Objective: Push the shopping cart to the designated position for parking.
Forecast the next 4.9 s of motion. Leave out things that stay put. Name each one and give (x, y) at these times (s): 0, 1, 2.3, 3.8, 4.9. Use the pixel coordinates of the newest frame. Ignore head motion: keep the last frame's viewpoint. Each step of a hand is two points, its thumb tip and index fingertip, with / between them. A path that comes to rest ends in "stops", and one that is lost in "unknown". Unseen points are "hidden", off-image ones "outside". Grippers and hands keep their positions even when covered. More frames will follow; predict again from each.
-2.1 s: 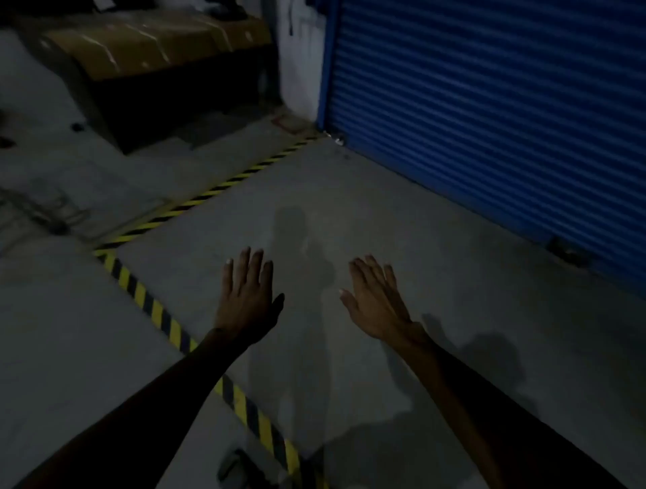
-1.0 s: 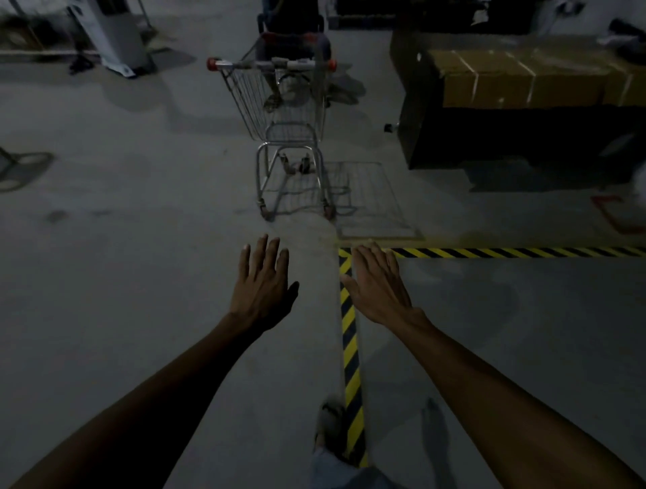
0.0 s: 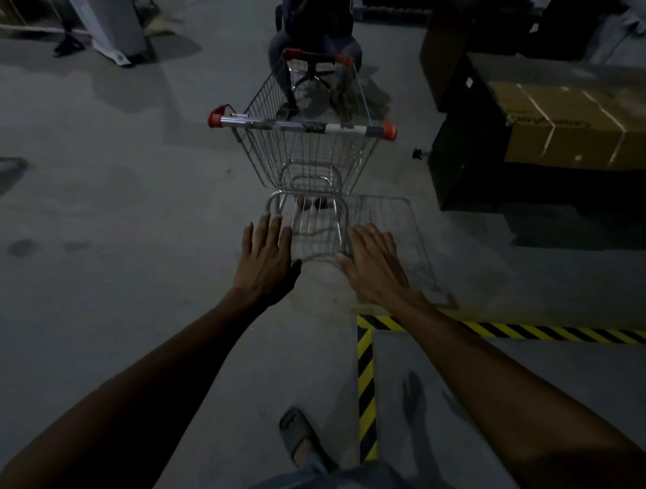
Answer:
wire shopping cart with two red front corners: (309, 141) (311, 139) (343, 269) hidden hidden
left hand: (299, 263)/(283, 229) (296, 151)/(292, 119) (188, 248)/(206, 240) outside unknown
right hand: (341, 255)/(353, 231) (331, 147)/(330, 124) (194, 298)/(196, 300) unknown

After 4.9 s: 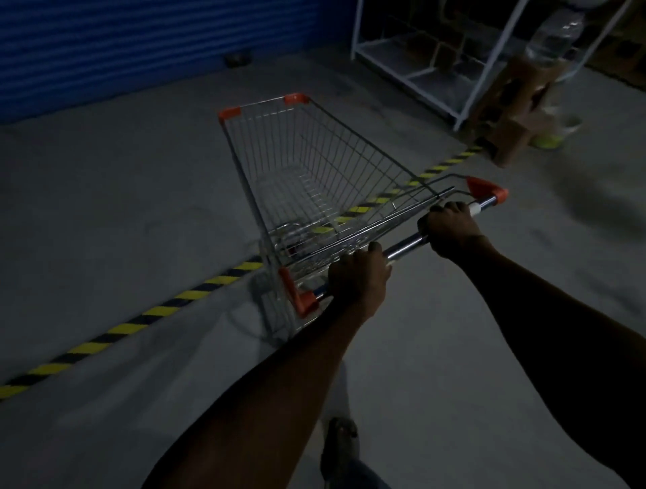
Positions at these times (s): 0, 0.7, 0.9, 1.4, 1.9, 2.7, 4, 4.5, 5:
wire shopping cart with two red front corners: (318, 202) (164, 118) (114, 108) (1, 86) outside outside outside outside outside
left hand: (391, 264)/(372, 253) (216, 156)/(215, 157) (169, 144)/(170, 143) (24, 130)/(17, 131) outside outside outside outside outside
right hand: (434, 232)/(427, 230) (263, 138)/(260, 139) (219, 125)/(218, 125) (100, 108)/(96, 104) (5, 91)/(13, 87) outside outside outside outside

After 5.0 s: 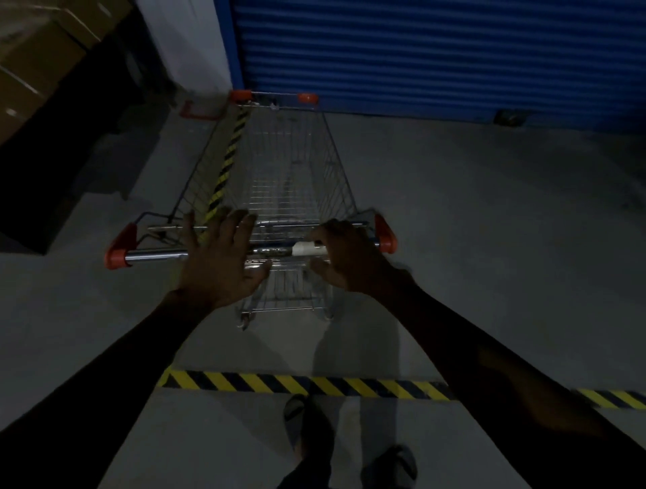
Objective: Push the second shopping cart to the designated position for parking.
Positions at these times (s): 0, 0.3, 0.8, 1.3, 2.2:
wire shopping cart with two red front corners: (271, 202) (298, 212) hidden hidden hidden
left hand: (267, 259)/(249, 217) (450, 277)/(447, 238) outside outside unknown
right hand: (310, 262)/(316, 243) (473, 269)/(480, 255) outside unknown

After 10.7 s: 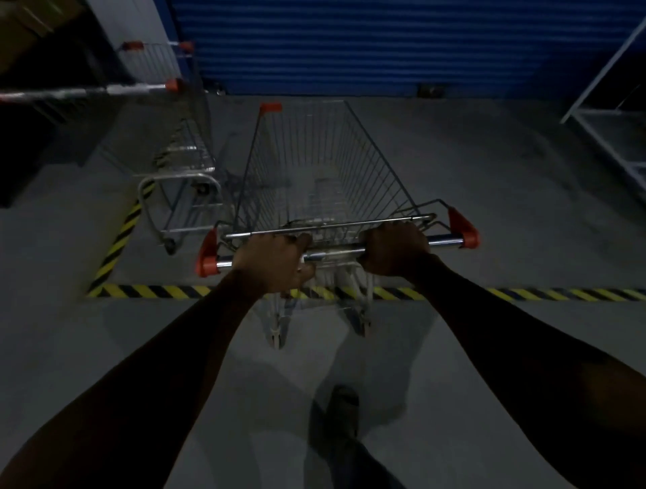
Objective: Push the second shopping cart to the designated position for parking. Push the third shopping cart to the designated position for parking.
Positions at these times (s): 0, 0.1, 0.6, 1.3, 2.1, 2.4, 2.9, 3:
wire shopping cart with one red front corner: (321, 202) (316, 171) (273, 94) (254, 76) hidden hidden hidden hidden
left hand: (310, 267)/(298, 248) (309, 230)/(296, 216) (275, 151)/(277, 128) (291, 122)/(300, 102) outside outside unknown
right hand: (361, 257)/(370, 247) (351, 224)/(359, 219) (301, 139)/(307, 129) (311, 124)/(320, 111) outside unknown

